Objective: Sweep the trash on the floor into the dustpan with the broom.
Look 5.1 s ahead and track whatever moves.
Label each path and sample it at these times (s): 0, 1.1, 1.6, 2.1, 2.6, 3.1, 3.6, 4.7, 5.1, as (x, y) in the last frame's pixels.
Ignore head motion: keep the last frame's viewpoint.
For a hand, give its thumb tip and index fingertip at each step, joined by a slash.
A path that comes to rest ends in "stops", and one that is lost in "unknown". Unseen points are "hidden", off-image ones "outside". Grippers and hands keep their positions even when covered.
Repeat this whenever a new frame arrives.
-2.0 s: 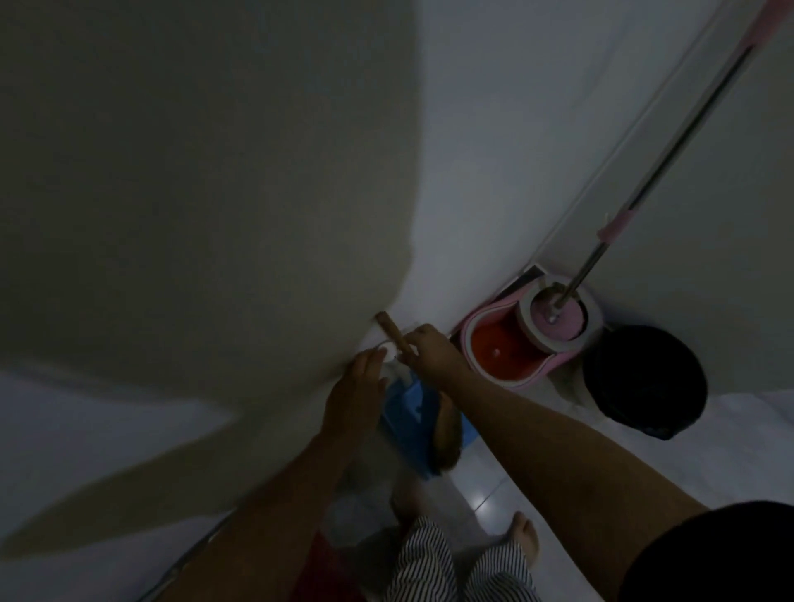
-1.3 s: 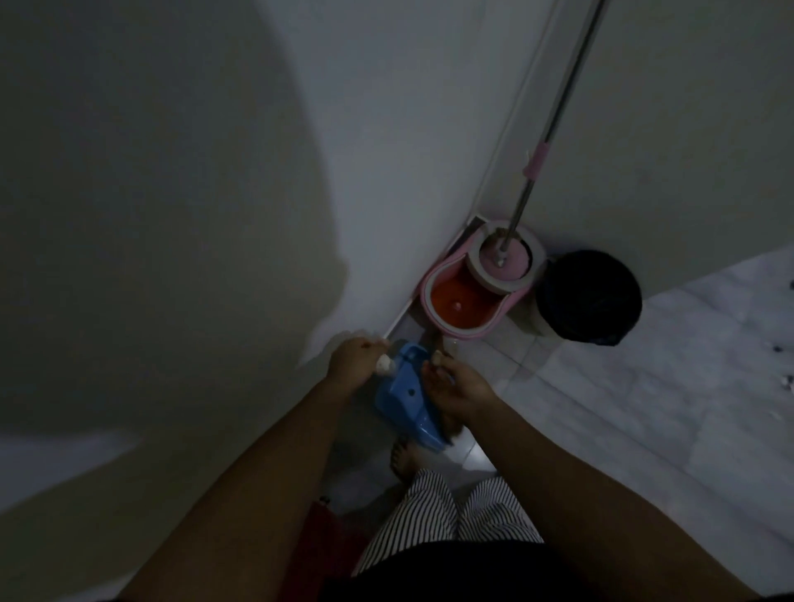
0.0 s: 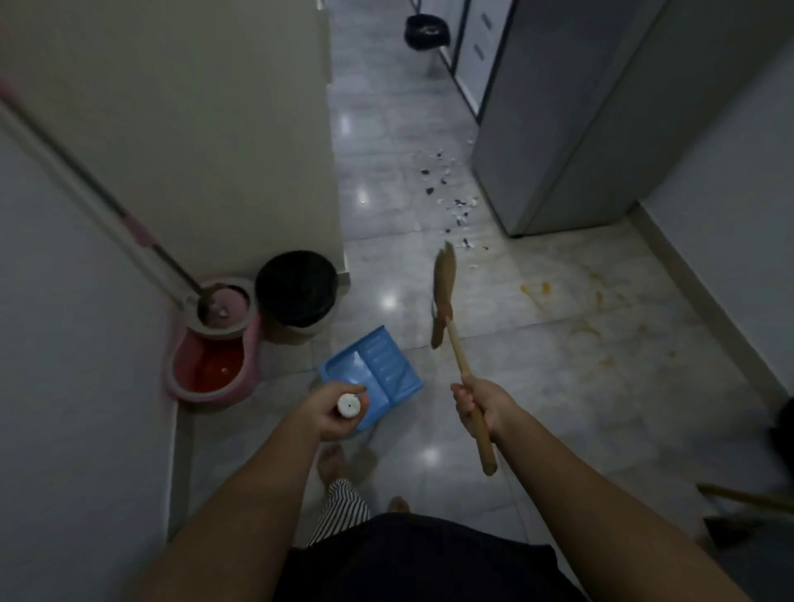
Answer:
wooden-handled straw broom: (452, 335) (523, 196) (506, 195) (516, 199) (479, 189) (506, 148) (489, 166) (497, 134) (493, 126)
blue dustpan with white handle: (370, 376) (425, 256) (433, 243) (428, 238) (416, 237) (416, 218) (430, 206) (420, 195) (412, 182)
black and white paper scraps: (449, 201) (449, 201) (449, 201) (449, 201) (449, 201) (449, 201) (449, 201) (444, 122) (436, 112)
left hand: (364, 389)/(363, 392) (433, 201)/(433, 202) (441, 175)/(445, 175) (426, 168)/(429, 170) (409, 161)/(411, 164) (413, 144)/(414, 146) (427, 130)/(430, 128) (418, 117)/(421, 116) (410, 109)/(414, 110)
right hand: (458, 378)/(454, 389) (520, 213)/(522, 207) (508, 211)/(508, 202) (516, 215)/(518, 207) (488, 204)/(490, 196) (504, 160)/(508, 151) (498, 181)/(498, 174) (499, 148)/(502, 139) (494, 139)/(498, 130)

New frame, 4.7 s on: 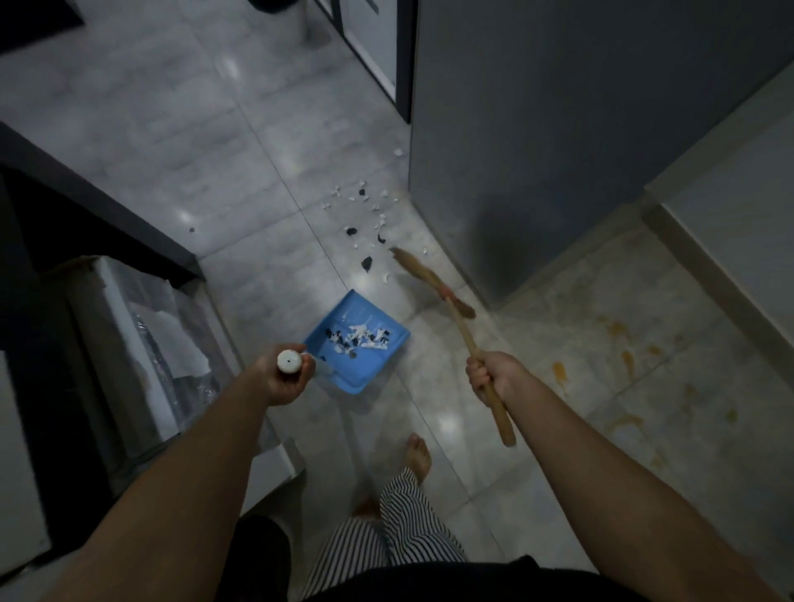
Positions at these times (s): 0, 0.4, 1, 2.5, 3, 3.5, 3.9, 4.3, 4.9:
wooden-handled straw broom: (460, 323) (441, 260) (391, 255) (360, 204) (363, 133) (326, 120) (268, 121) (280, 73) (324, 1)
blue dustpan with white handle: (355, 341) (332, 293) (306, 259) (293, 188) (261, 165) (226, 138) (215, 127) (203, 84) outside
black and white paper scraps: (357, 338) (334, 290) (310, 256) (292, 192) (254, 170) (221, 141) (210, 129) (196, 87) (250, 1)
left hand: (304, 347)/(308, 358) (285, 307)/(293, 315) (260, 268)/(263, 274) (257, 192)/(259, 194) (220, 164)/(221, 165) (186, 141)/(187, 145) (177, 128)/(186, 141) (176, 82)/(172, 82) (236, 2)/(232, 8)
right hand: (472, 356)/(477, 362) (450, 290)/(455, 285) (422, 285)/(420, 284) (388, 227)/(384, 225) (381, 160)/(377, 153) (334, 143)/(331, 130) (294, 142)/(285, 134) (303, 105)/(292, 90) (315, 29)/(309, 18)

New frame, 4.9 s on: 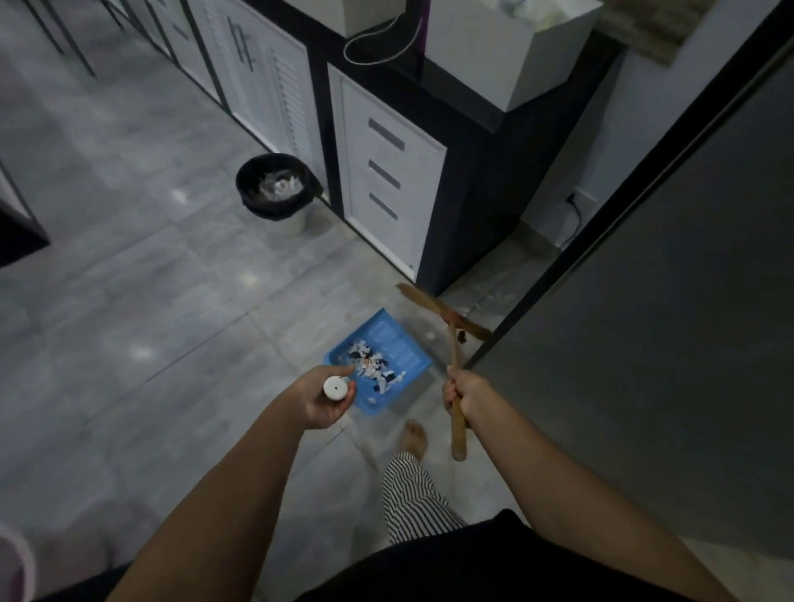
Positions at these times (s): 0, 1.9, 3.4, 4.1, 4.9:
wooden-handled straw broom: (455, 348) (449, 292) (466, 277) (376, 319) (389, 350)
blue dustpan with white handle: (377, 362) (374, 252) (386, 235) (283, 290) (298, 303)
black and white paper scraps: (373, 366) (370, 251) (381, 235) (277, 290) (295, 304)
left hand: (356, 369)/(354, 381) (338, 258)/(336, 266) (340, 234)/(342, 250) (251, 288)/(247, 294) (256, 291)/(255, 303)
right hand: (444, 371)/(449, 377) (450, 319)/(446, 316) (461, 299)/(457, 296) (378, 356)/(373, 354) (390, 392)/(384, 393)

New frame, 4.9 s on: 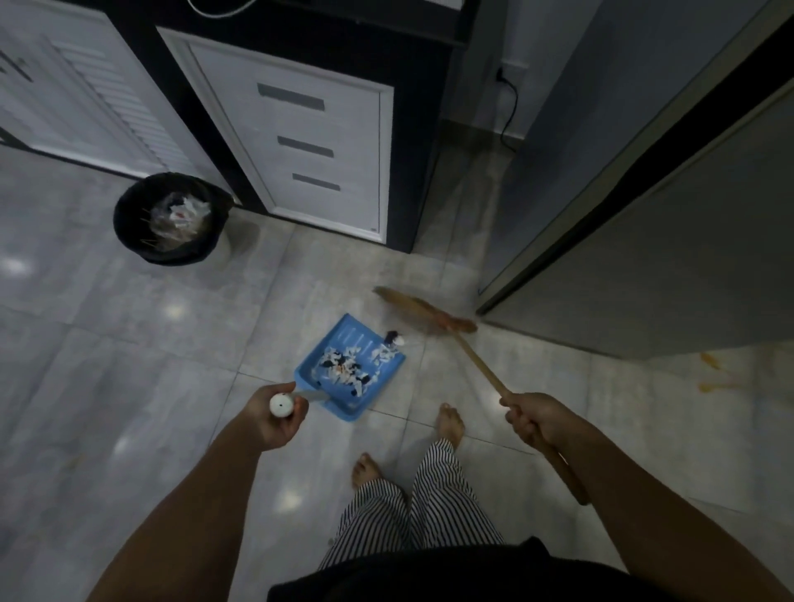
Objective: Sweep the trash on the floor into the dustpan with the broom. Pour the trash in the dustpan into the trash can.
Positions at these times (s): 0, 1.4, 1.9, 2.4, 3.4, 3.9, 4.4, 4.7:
wooden-handled straw broom: (475, 359) (547, 457) (541, 465) outside outside outside outside outside
blue dustpan with white handle: (350, 367) (440, 380) (451, 376) (598, 449) outside outside outside outside
black and white paper scraps: (347, 370) (404, 369) (419, 367) (521, 394) outside outside outside outside
left hand: (296, 384)/(306, 398) (397, 375)/(399, 389) (403, 362)/(403, 376) (559, 391)/(551, 410) outside outside outside outside
right hand: (505, 400)/(505, 407) (552, 490)/(558, 496) (543, 516)/(544, 530) outside unknown

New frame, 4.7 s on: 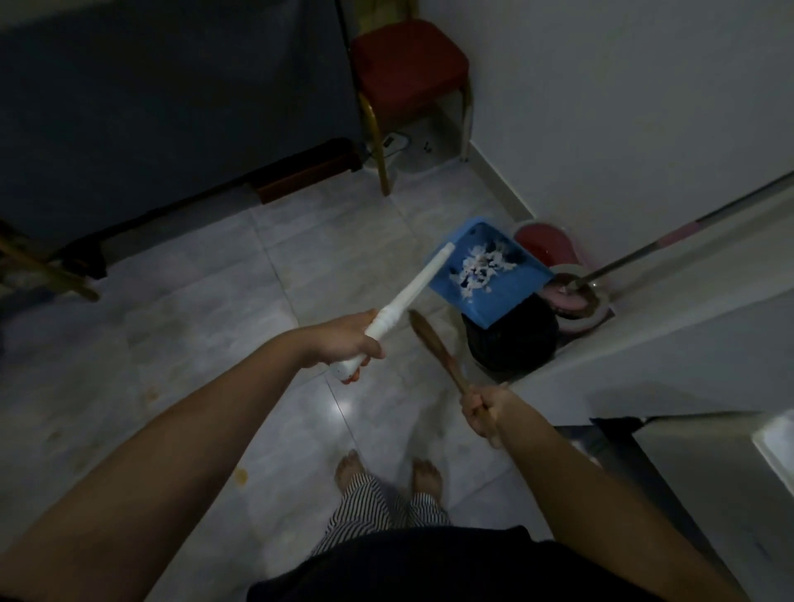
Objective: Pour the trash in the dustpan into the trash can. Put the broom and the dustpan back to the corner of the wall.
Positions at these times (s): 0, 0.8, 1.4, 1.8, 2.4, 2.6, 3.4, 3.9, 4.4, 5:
wooden-handled straw broom: (457, 375) (460, 377) (461, 373) (437, 349) (405, 263) (422, 232) (482, 125) (526, 109) (555, 109) (560, 97)
blue dustpan with white handle: (484, 273) (529, 292) (530, 278) (461, 211) (372, 161) (393, 142) (471, 84) (510, 74) (535, 89) (543, 85)
black and white paper scraps: (481, 268) (497, 337) stops
left hand: (385, 352)/(392, 317) (380, 375)/(402, 325) (385, 367)/(405, 315) (336, 319)/(344, 266) (323, 199)/(327, 183) (352, 155)/(352, 153) (460, 65)/(454, 71) (516, 65)/(515, 55) (564, 67)/(553, 74) (579, 58)/(580, 60)
right hand: (473, 391)/(473, 393) (476, 394)/(480, 393) (476, 393)/(478, 392) (453, 369)/(454, 366) (413, 262)/(405, 260) (435, 227)/(427, 220) (500, 82)/(497, 86) (546, 59)/(540, 73) (589, 62)/(585, 72) (601, 33)/(593, 51)

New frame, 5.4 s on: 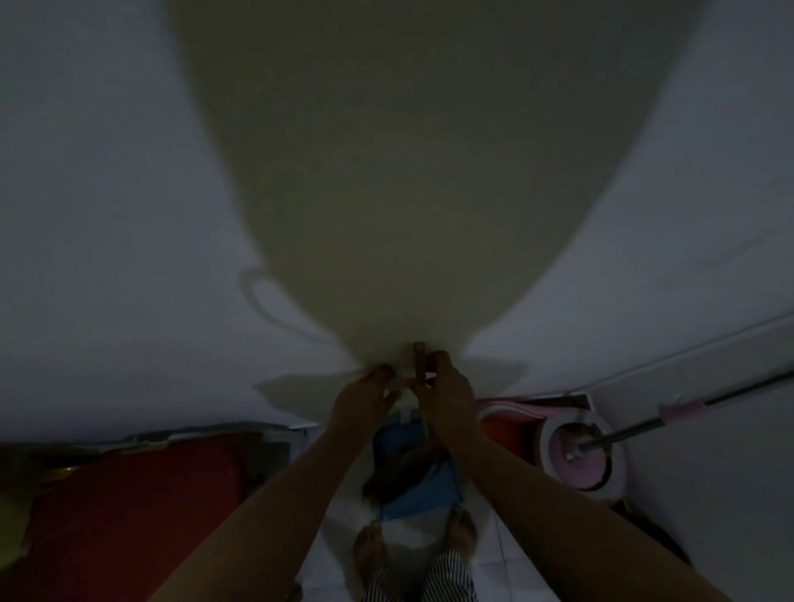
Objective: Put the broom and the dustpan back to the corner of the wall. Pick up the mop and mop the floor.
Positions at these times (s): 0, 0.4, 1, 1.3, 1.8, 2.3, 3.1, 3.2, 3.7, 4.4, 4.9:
pink spin mop: (703, 405) (703, 405) (703, 405) (703, 405) (703, 405) (780, 382) outside outside hidden outside outside
left hand: (398, 386)/(391, 365) (398, 391)/(392, 362) (449, 447)/(444, 408) (530, 453)/(525, 398) (743, 416)/(722, 370) outside outside unknown
right hand: (403, 376)/(420, 364) (420, 382)/(438, 361) (500, 418)/(517, 398) (647, 464)/(658, 439) outside outside unknown

